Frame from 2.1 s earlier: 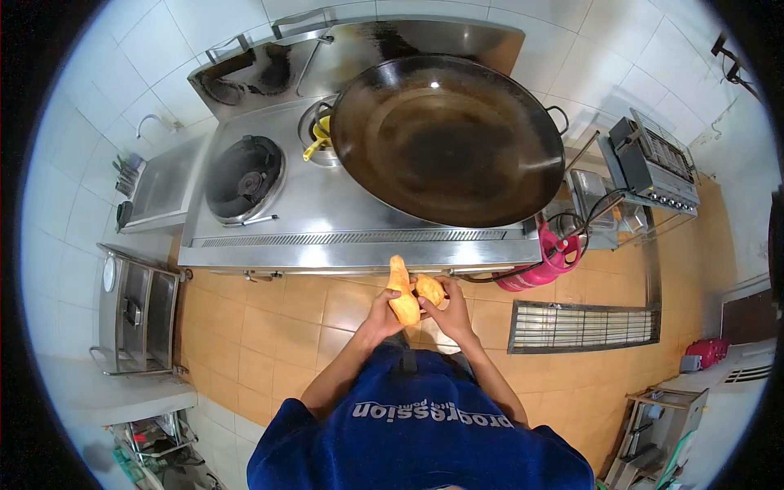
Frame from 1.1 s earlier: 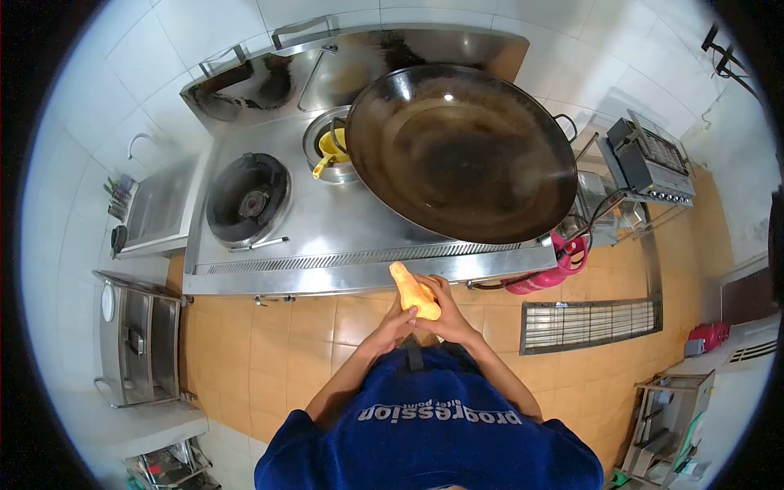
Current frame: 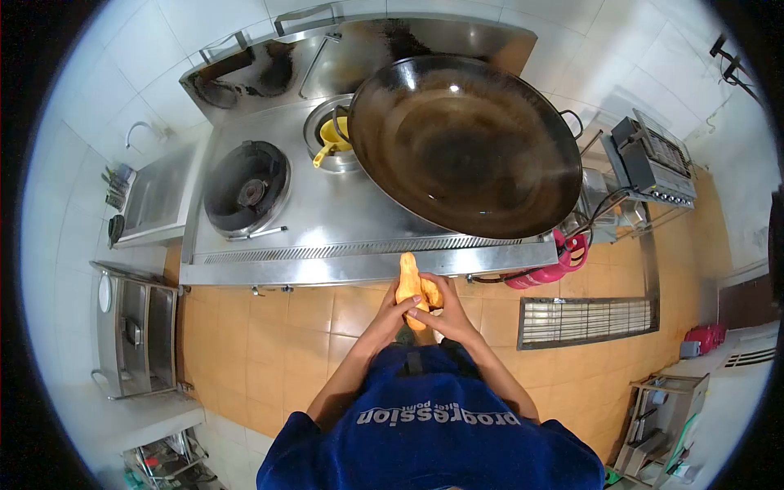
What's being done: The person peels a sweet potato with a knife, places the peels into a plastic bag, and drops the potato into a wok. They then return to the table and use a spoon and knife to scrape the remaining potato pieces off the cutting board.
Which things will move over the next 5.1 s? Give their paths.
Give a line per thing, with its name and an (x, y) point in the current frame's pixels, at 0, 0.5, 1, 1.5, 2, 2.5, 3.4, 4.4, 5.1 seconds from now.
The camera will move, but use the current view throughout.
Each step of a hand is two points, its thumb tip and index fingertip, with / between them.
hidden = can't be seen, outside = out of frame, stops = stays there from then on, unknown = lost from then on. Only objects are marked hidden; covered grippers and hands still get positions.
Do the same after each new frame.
long peeled sweet potato: (410, 290) (425, 295) (427, 279) (437, 281) (433, 284) (432, 286) (362, 290) (416, 208) (452, 197)
short round peeled sweet potato: (431, 293) (446, 297) (448, 282) (453, 288) (449, 289) (451, 287) (385, 300) (448, 220) (478, 209)
left hand: (418, 293)/(413, 272) (434, 299)/(431, 282) (434, 292)/(426, 270) (428, 307)/(427, 272) (421, 311)/(422, 276) (426, 311)/(422, 277) (367, 300)/(373, 283) (427, 236)/(420, 181) (447, 203)/(446, 192)
right hand: (411, 310)/(421, 272) (440, 309)/(439, 283) (437, 288)/(437, 274) (431, 294)/(437, 287) (425, 295)/(431, 289) (430, 295)/(434, 288) (371, 313)/(384, 283) (440, 236)/(458, 191) (488, 215)/(482, 191)

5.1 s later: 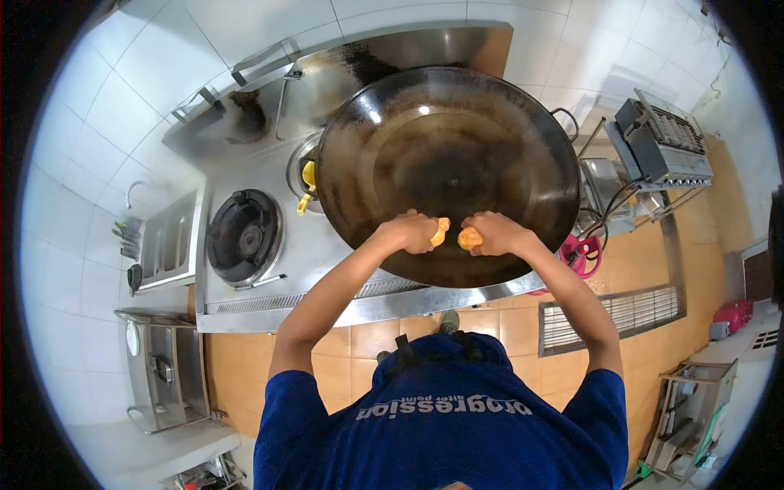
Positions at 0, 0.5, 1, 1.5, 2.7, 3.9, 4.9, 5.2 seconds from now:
long peeled sweet potato: (439, 232) (440, 240) (437, 234) (441, 193) (460, 151) stops
short round peeled sweet potato: (469, 238) (469, 240) (461, 231) (456, 212) (450, 182) stops
long-necked gas lighter: (261, 282) (261, 282) (261, 282) (261, 282) (261, 282) (288, 283) (483, 334) (554, 329)
left hand: (428, 246)/(427, 231) (434, 249)/(436, 234) (425, 235)/(435, 218) (430, 202)/(436, 183) (290, 236)/(302, 248) (308, 294)/(312, 294) (506, 354)/(505, 345) (570, 354)/(570, 349)
right hand: (475, 251)/(467, 224) (473, 254)/(466, 230) (466, 244)/(459, 219) (464, 214)/(458, 195) (358, 275)/(360, 270) (304, 296)/(313, 294) (491, 356)/(485, 349) (554, 357)/(549, 358)

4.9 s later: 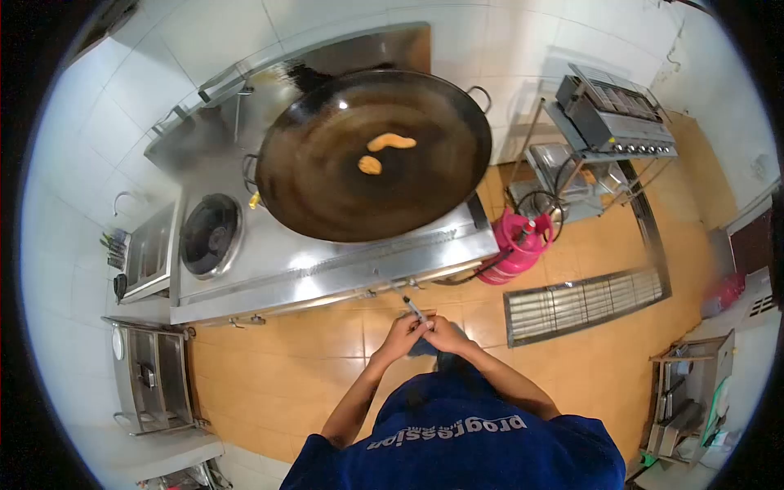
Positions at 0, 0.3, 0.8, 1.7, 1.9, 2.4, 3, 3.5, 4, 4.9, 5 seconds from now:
long-necked gas lighter: (408, 301) (487, 295) (641, 286) (724, 329) (725, 349) (724, 376) (721, 377) (730, 352) (728, 353) (719, 330) (714, 330)
metal spoon: hidden hidden hidden (722, 358) (722, 358) (722, 358) (722, 358) (722, 358) (719, 358) (722, 332) (718, 332)
left hand: (431, 321)/(432, 313) (506, 320)/(508, 316) (638, 316)/(634, 314) (716, 344)/(714, 345) (716, 363)/(714, 362) (715, 386)/(712, 384) (714, 384)/(711, 381) (725, 357)/(719, 359) (721, 355)/(719, 354) (712, 334)/(706, 336) (705, 335)/(701, 338)
right hand: (422, 327)/(415, 320) (492, 326)/(488, 329) (631, 321)/(623, 320) (708, 342)/(706, 341) (711, 361)/(708, 363) (714, 386)/(710, 386) (715, 397)/(711, 399) (720, 372)/(719, 370) (718, 358)/(715, 361) (719, 340)/(717, 339) (715, 340)/(713, 340)

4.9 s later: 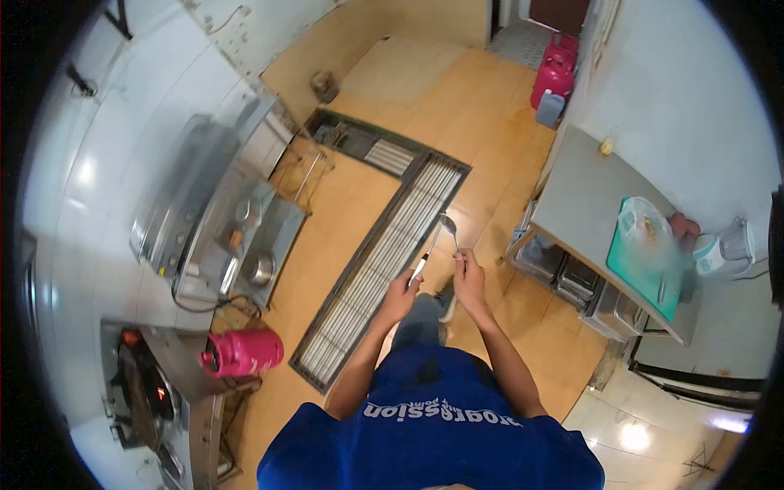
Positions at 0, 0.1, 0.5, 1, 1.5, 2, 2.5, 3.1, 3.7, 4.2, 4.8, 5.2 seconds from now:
long-necked gas lighter: (426, 254) (402, 275) (307, 359) (208, 417) (175, 430) (179, 460) (169, 456) (170, 452) (175, 456) (175, 456) hidden hidden
metal spoon: (453, 238) (426, 261) (329, 326) (221, 400) (197, 431) (186, 447) (182, 458) (182, 463) (188, 447) (181, 394) (240, 327) (303, 289)
left hand: (419, 273)/(418, 279) (397, 292)/(400, 298) (317, 364)/(327, 366) (232, 419)/(231, 412) (194, 433)/(199, 431) (197, 465)/(201, 464) (185, 460)/(185, 458) (190, 461)/(185, 456) (201, 461)/(193, 459) (194, 403)/(197, 404) (243, 334)/(254, 333) (304, 290)/(316, 291)
right hand: (460, 253)/(458, 253) (436, 275)/(434, 276) (343, 337)/(345, 337) (232, 407)/(236, 406) (193, 423)/(198, 423) (190, 449)/(194, 448) (186, 459)/(189, 460) (186, 464)/(191, 466) (194, 449)/(199, 452) (187, 397)/(193, 403) (248, 336)/(252, 346) (317, 306)/(322, 310)

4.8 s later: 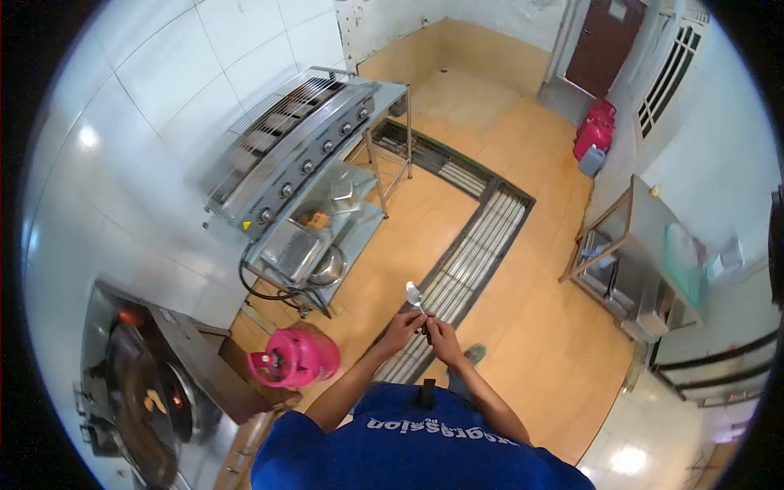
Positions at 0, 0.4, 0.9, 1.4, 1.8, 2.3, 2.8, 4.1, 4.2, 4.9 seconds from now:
metal spoon: (419, 305) (514, 260) (624, 232) (659, 240) (676, 248) (678, 233) (673, 225) (667, 221) (666, 223) (672, 200)
left hand: (424, 314)/(432, 313) (516, 260)/(520, 264) (623, 233)/(621, 238) (661, 247)/(659, 248) (675, 246)/(674, 250) (679, 234)/(675, 236) (662, 218)/(659, 224) (666, 209)/(664, 215) stops
right hand: (428, 317)/(425, 331) (531, 275)/(526, 282) (628, 242)/(623, 240) (662, 250)/(658, 253) (680, 260)/(677, 263) (682, 246)/(679, 249) (675, 235)/(671, 237) (668, 228)/(664, 229) (667, 229)/(662, 229) (675, 212)/(672, 215)

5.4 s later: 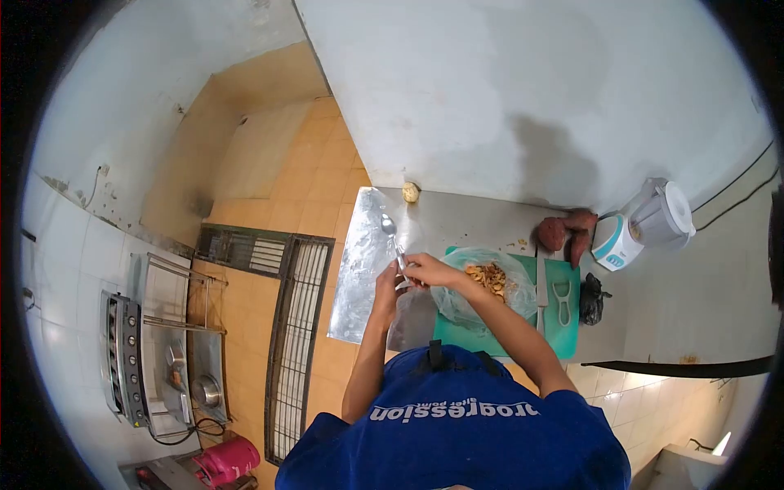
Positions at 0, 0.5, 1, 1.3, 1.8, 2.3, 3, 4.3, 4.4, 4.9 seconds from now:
metal spoon: (396, 245) (433, 260) (436, 260) (433, 269) (414, 283) (400, 308) (325, 380) (198, 468) (198, 469) (206, 470)
left hand: (390, 261)/(397, 254) (437, 273)/(445, 269) (442, 268)/(446, 261) (438, 274)/(442, 270) (413, 273)/(409, 263) (367, 276)/(368, 279) (310, 364)/(305, 349) (187, 459)/(187, 457) (186, 460)/(188, 460) (199, 461)/(201, 459)
right hand: (400, 268)/(404, 274) (437, 283)/(432, 286) (448, 289)/(451, 294) (443, 299)/(443, 304) (423, 303)/(423, 313) (406, 327)/(404, 337) (336, 399)/(328, 393) (204, 473)/(203, 470) (205, 474)/(204, 470) (212, 480)/(210, 476)

